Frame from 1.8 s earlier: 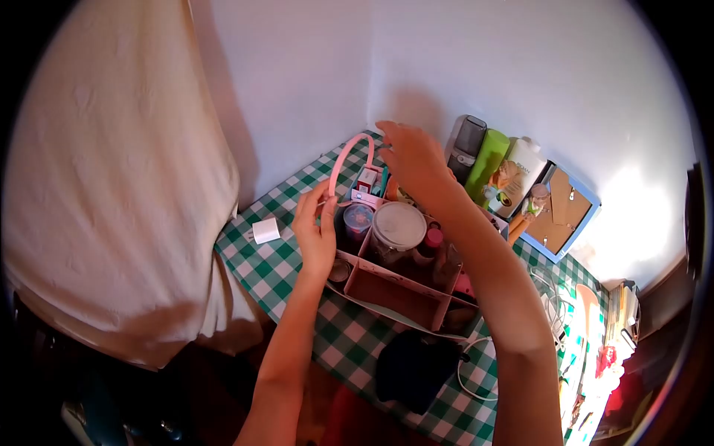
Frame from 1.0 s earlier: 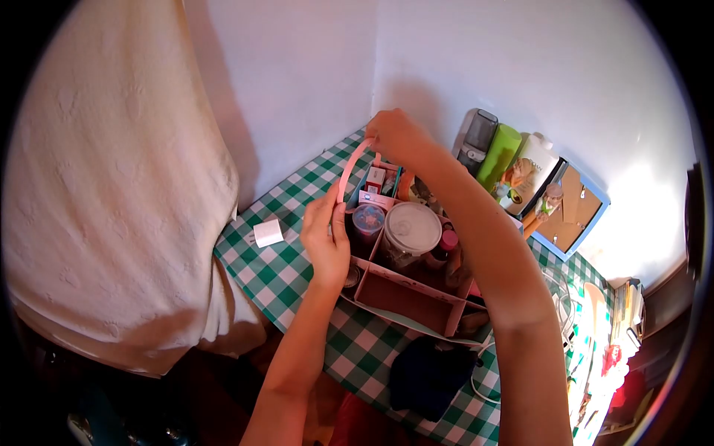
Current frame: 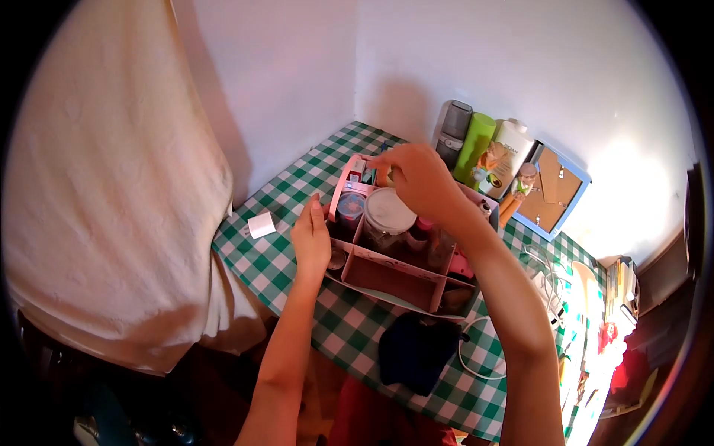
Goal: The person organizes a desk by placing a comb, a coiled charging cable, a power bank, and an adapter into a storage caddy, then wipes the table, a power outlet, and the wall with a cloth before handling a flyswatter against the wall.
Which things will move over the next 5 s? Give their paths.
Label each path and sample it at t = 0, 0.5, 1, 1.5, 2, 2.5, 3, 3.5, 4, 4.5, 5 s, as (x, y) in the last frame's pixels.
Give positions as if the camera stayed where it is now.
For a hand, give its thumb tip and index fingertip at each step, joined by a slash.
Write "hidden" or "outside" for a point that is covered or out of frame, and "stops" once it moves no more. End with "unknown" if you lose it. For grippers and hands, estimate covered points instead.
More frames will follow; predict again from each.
wooden comb: hidden (580, 378) (570, 373) (508, 427) (409, 425) (408, 435) (408, 442) outside outside outside outside
dark blue cloth: (418, 351) (418, 351) (418, 351) (418, 351) (412, 345) (416, 380) (412, 399) (412, 402) (444, 372) (439, 386) (437, 380)
left hand: (312, 202)/(316, 196) (390, 293)/(391, 270) (491, 369)/(505, 363) (478, 403)/(485, 381) (370, 403)/(374, 373) (400, 407)/(398, 379) (385, 411)/(385, 395) (386, 421)/(381, 407) (371, 429)/(369, 403) (401, 427)/(402, 424) (397, 417)/(387, 402)
right hand: (398, 172)/(378, 165) (502, 322)/(489, 313) (561, 375)/(575, 360) (501, 393)/(499, 384) (415, 361)/(417, 347) (408, 402)/(426, 372) (400, 420)/(426, 382) (398, 420)/(426, 385) (481, 369)/(462, 341) (445, 397)/(450, 373) (447, 387)/(446, 357)

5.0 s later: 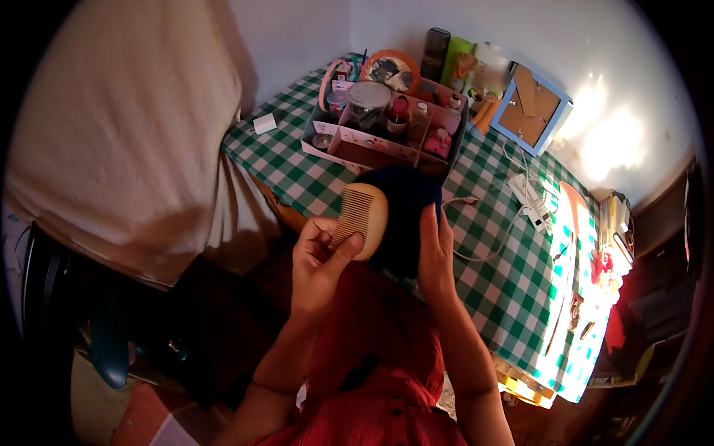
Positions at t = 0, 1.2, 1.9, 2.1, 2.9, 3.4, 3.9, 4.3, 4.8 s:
wooden comb: (361, 220) (348, 252) (320, 234) (308, 222) (357, 140) (368, 159) stops
dark blue cloth: (402, 214) (367, 224) (362, 229) (362, 245) (415, 243) (427, 237) (502, 241) (613, 250) (609, 261)
left hand: (359, 240)/(350, 223) (357, 268)/(341, 225) (340, 251)/(326, 223) (319, 235)/(309, 212) (357, 149)/(352, 123) (363, 153)/(357, 143) (406, 159)/(405, 156) (528, 255)/(535, 251) (546, 261)/(549, 257)
right hand: (409, 211)/(410, 192) (362, 230)/(376, 201) (354, 248)/(369, 205) (356, 263)/(371, 223) (417, 268)/(418, 225) (424, 260)/(430, 218) (493, 254)/(502, 211) (618, 252)/(623, 240) (608, 263)/(616, 249)

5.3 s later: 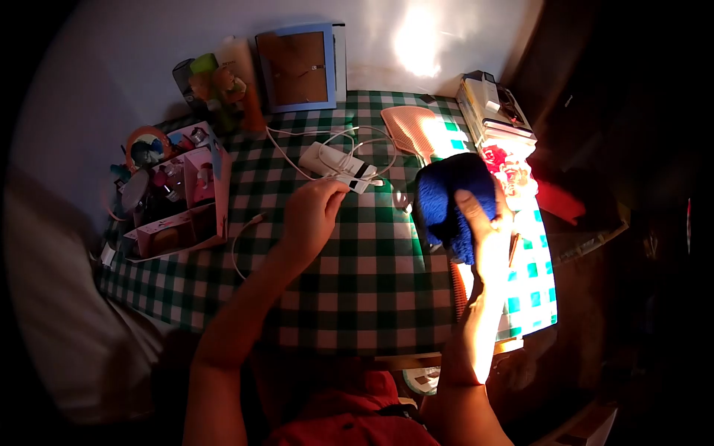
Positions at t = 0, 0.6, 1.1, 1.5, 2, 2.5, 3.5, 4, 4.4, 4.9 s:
dark blue cloth: (453, 201) (365, 235) (372, 225) (424, 191) (300, 239) (204, 301) (165, 311) (197, 308) (211, 302) (212, 303)
small orange tube: (513, 250) (529, 241) (546, 233) (404, 207) (290, 268) (228, 285) (144, 306) (122, 289) (123, 213) (175, 162)
left hand: (343, 192)/(345, 186) (517, 238)/(514, 241) (541, 239)/(527, 225) (398, 236)/(389, 221) (294, 291)/(285, 277) (198, 310)/(189, 294) (161, 313)/(153, 313) (126, 290)/(107, 282) (116, 216)/(113, 203) (175, 157)/(172, 147)
right hand: (460, 193)/(474, 173) (367, 247)/(367, 206) (368, 240)/(373, 202) (458, 180)/(424, 171) (299, 234)/(299, 226) (203, 318)/(208, 285) (185, 335)/(157, 294) (195, 313)/(198, 281) (214, 310)/(212, 277) (217, 312)/(212, 280)

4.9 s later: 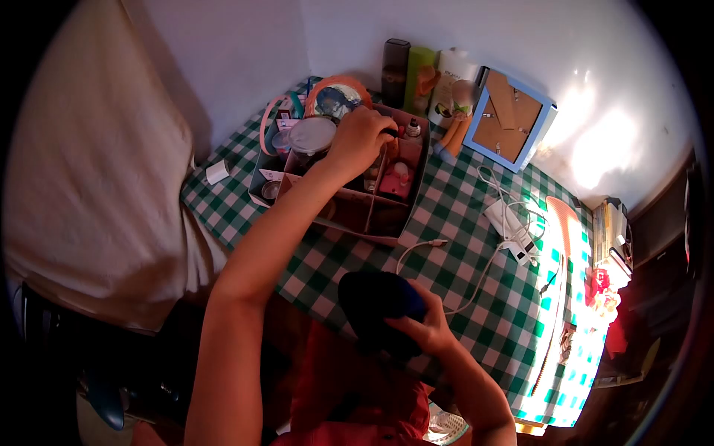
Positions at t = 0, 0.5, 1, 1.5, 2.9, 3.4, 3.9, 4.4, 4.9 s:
dark blue cloth: (380, 309) (380, 311) (378, 311) (376, 311) (383, 314) (507, 323) (486, 326) (496, 341) (483, 324)
small orange tube: (390, 142) (349, 141) (306, 143) (265, 146) hidden hidden hidden hidden hidden
white charging cable: (474, 292) (474, 292) (474, 292) (474, 292) (474, 292) (473, 303) (432, 315) (378, 351) (390, 341)
left hand: (390, 137)/(392, 124) (391, 148)/(392, 144) (393, 147)/(394, 138) (255, 137)/(254, 127) (300, 175)/(300, 156) (412, 254)/(414, 245) (361, 261)/(361, 256) (351, 295)/(356, 284) (328, 297)/(331, 285)
right hand: (388, 322)/(386, 284) (386, 323)/(385, 286) (385, 322)/(384, 285) (386, 321)/(383, 288) (397, 321)/(388, 289) (499, 335)/(510, 302) (486, 314)/(506, 289) (385, 299)/(376, 283) (471, 339)/(485, 307)

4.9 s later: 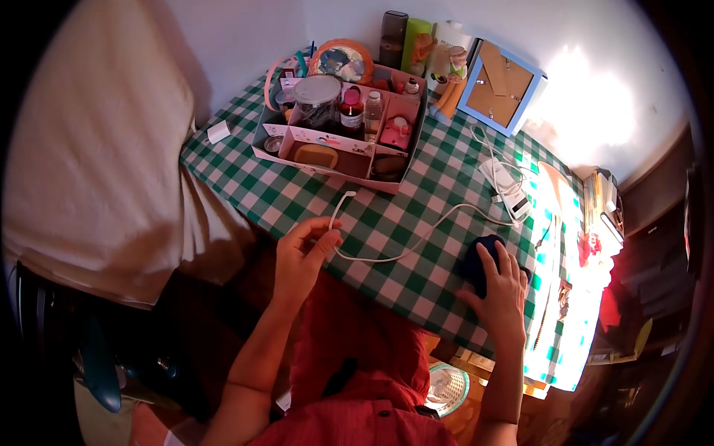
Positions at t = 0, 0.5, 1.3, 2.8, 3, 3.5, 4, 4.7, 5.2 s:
dark blue cloth: (486, 262) (396, 251) (459, 237) (443, 195) stops
white charging cable: (406, 253) (376, 227) (354, 226) (305, 253) (304, 260) (261, 268) (301, 282) (388, 301) (392, 311)
left hand: (335, 233)/(337, 222) (370, 237)/(372, 233) (168, 191)/(176, 189) (303, 257)/(293, 229) (302, 262)/(293, 232) (241, 242)/(247, 225) (268, 285)/(274, 272) (339, 274)/(357, 271) (345, 306)/(363, 286)
right hand: (474, 282)/(486, 248) (386, 273)/(417, 226) (460, 255)/(456, 220) (344, 224)/(334, 222) (335, 236)/(325, 232) (307, 289)/(288, 278) (340, 271)/(322, 257) (395, 336)/(385, 346) (462, 337)/(457, 336)

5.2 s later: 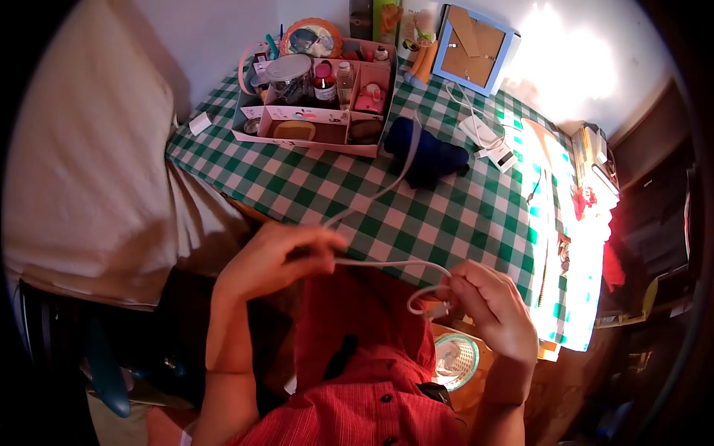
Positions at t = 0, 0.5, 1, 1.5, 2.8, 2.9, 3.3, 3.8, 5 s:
white charging cable: (374, 263) (346, 262) (334, 246) (267, 227) (307, 260) (306, 251) (302, 220) (296, 217) (276, 226)
left hand: (328, 265)/(344, 242) (333, 275)/(347, 253) (309, 272)/(332, 272) (236, 244)/(258, 236) (281, 224)/(276, 178) (285, 229)/(294, 193) (284, 240)/(287, 220) (298, 249)/(292, 224) (276, 250)/(276, 231)
right hand: (453, 286)/(448, 287) (382, 257)/(375, 263) (358, 234)/(341, 249) (305, 286)/(291, 281) (318, 241)/(315, 236) (321, 237)/(320, 232) (321, 209)/(321, 200) (314, 204)/(312, 193) (292, 218)/(286, 199)

